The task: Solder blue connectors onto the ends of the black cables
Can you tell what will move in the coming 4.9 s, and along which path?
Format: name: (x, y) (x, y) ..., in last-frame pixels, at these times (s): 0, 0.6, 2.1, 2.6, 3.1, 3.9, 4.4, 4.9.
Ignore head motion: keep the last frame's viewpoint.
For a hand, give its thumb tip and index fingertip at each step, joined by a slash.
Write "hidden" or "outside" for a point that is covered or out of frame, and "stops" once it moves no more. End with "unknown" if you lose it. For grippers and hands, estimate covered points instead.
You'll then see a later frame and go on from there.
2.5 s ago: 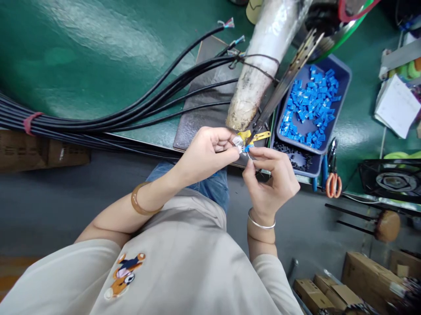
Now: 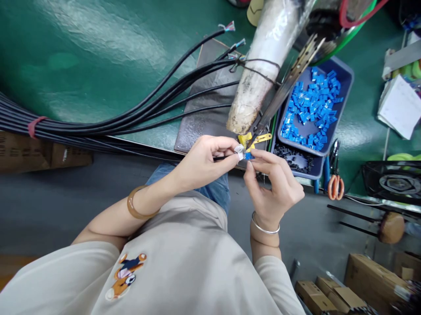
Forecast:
black cable: (220, 157) (220, 172) (223, 169) (222, 170) (215, 170) stops
blue connector: (248, 156) (254, 170) (250, 166) (250, 167) (248, 167) (247, 166) (246, 164) (245, 162)
left hand: (243, 158)/(240, 164) (237, 176)/(235, 180) (238, 172)/(236, 172) (238, 172)/(237, 172) (236, 171)/(230, 177) (237, 173)/(230, 178) (236, 171)/(229, 176) (235, 170)/(226, 174)
right hand: (249, 165)/(249, 169) (251, 171)/(249, 171) (244, 171)/(249, 155) (245, 172)/(249, 158) (253, 172)/(256, 159) (243, 174)/(243, 171) (250, 174)/(247, 167) (247, 174)/(246, 167)

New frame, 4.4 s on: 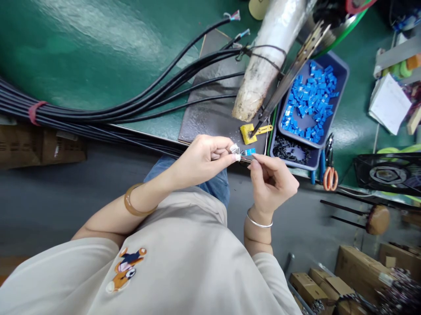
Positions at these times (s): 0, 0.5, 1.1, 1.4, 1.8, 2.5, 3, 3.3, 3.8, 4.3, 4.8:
black cable: (220, 157) (220, 158) (223, 161) (223, 160) (222, 151) (226, 142) (225, 139) (226, 141) stops
blue connector: (250, 152) (249, 150) (251, 153) (251, 157) (252, 148) (254, 138) (253, 137) (256, 138) (255, 140) (252, 141) (253, 142)
thin piece of solder wire: hidden hidden hidden hidden hidden (254, 146) (254, 146) (252, 144) (252, 144) (251, 149) (250, 154)
left hand: (240, 158)/(233, 165) (239, 158)/(230, 162) (239, 161)/(236, 162) (237, 160)/(240, 160) (240, 151)/(235, 156) (242, 141)/(238, 148) (243, 139)/(242, 145) (245, 141)/(242, 148) (243, 142)/(242, 149) (242, 145)/(233, 151) (243, 145)/(237, 152)
right hand: (253, 162)/(251, 155) (250, 162)/(250, 154) (244, 162)/(244, 164) (269, 163)/(271, 160) (253, 159)/(256, 158) (253, 151)/(257, 153) (254, 151)/(256, 154) (254, 150)/(256, 150) (253, 150)/(255, 150) (249, 152)/(252, 153) (249, 153)/(251, 157)

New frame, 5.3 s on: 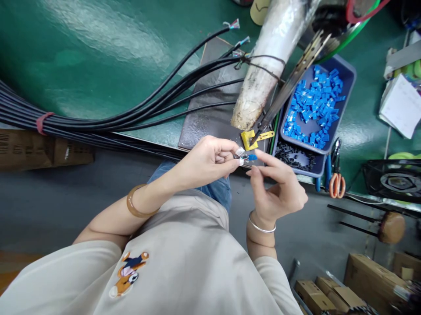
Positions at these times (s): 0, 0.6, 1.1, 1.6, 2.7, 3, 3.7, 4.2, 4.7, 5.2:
black cable: (224, 160) (225, 154) (225, 153) (222, 184) hidden hidden hidden hidden hidden hidden
blue connector: (252, 157) (252, 150) (252, 151) (243, 189) hidden hidden hidden hidden hidden hidden
black cable: hidden hidden hidden hidden (83, 85) (156, 116) (220, 165) (222, 161) (221, 162) (219, 157)
thin piece of solder wire: (247, 167) hidden hidden hidden (305, 107) (305, 115) (300, 141) (279, 125) (272, 122) (267, 127)
left hand: (242, 164)/(241, 168) (244, 151)/(240, 162) (246, 152)/(241, 162) (231, 188)/(243, 188) (99, 94)/(85, 90) (164, 115)/(168, 116) (242, 176)/(238, 178) (247, 173)/(235, 169) (238, 167)/(230, 170) (234, 157)/(227, 162)
right hand: (251, 166)/(254, 168) (250, 158)/(251, 159) (249, 158)/(251, 160) (275, 165)/(277, 170) (265, 146)/(269, 135) (263, 143)/(273, 144) (293, 181)/(275, 174) (243, 164)/(240, 165) (241, 163)/(242, 167) (240, 164)/(240, 170)

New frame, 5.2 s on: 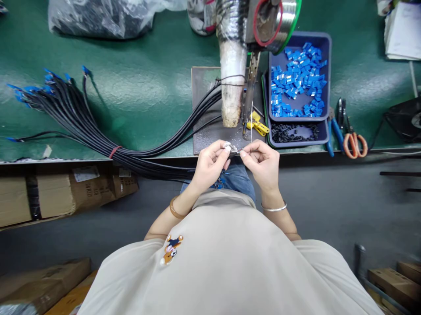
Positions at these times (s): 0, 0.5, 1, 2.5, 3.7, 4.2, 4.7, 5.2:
black cable: (224, 151) (235, 158) (214, 155) (225, 159) (225, 158) (225, 157) (225, 158) (228, 161)
thin piece of solder wire: (252, 118) (287, 120) (289, 87) (253, 125) (255, 124) stops
left hand: (233, 148)/(231, 153) (244, 159)/(244, 161) (227, 152)/(224, 154) (242, 160)/(238, 160) (241, 156)/(237, 157) (241, 158)/(237, 158) (242, 157)/(236, 158) (240, 157)/(241, 155)
right hand: (241, 152)/(243, 157) (308, 136)/(294, 139) (298, 132)/(300, 131) (245, 157)/(245, 157) (246, 156)/(245, 156) (247, 155)/(244, 155) (245, 155)/(244, 156) (247, 154)/(247, 158)

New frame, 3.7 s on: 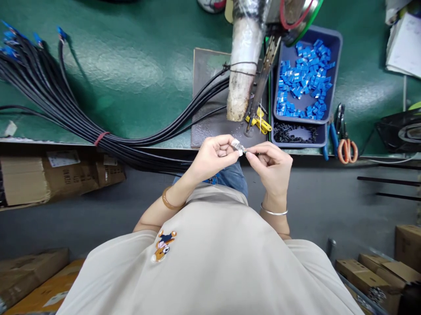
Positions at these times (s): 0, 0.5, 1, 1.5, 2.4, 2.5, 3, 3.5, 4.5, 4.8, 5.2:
black cable: (225, 153) (225, 153) (225, 154) (227, 157) (227, 153) (227, 152) (227, 154) (228, 155) (224, 159) (228, 162) (223, 146)
thin piece of solder wire: (261, 121) (259, 120) (259, 120) (262, 120) (267, 126) (271, 127) (259, 120) (260, 120) (268, 120) (304, 84) hidden
left hand: (242, 153)/(237, 154) (242, 154)/(237, 155) (242, 154)/(236, 155) (240, 154)/(241, 152) (247, 154)/(240, 154) (247, 150)/(242, 153) (245, 150)/(243, 151) (244, 152)/(245, 153) (239, 161)/(244, 159) (244, 169)/(247, 168) (240, 149)/(240, 146)
right hand: (247, 153)/(246, 153) (248, 152)/(245, 152) (246, 152)/(245, 153) (248, 152)/(247, 155) (256, 155)/(253, 147) (259, 151)/(259, 145) (252, 147)/(251, 148) (252, 146)/(251, 148) (267, 154)/(268, 145) (315, 131)/(322, 134) (308, 111)/(310, 112)

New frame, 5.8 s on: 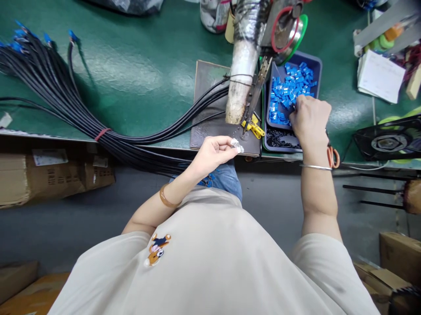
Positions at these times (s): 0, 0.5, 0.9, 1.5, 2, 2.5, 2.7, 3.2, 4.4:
black cable: (224, 150) (228, 144) (226, 145) (226, 141) stops
blue connector: hidden (266, 145) (248, 140) (244, 137) stops
left hand: (246, 152)/(238, 153) (245, 147)/(239, 149) (245, 146)/(241, 147) (246, 141)/(240, 142) (243, 139)/(239, 140) stops
right hand: (297, 109)/(294, 109) (271, 138)/(276, 142) (253, 148)/(251, 146) (247, 147)/(249, 151) (247, 144)/(248, 147) stops

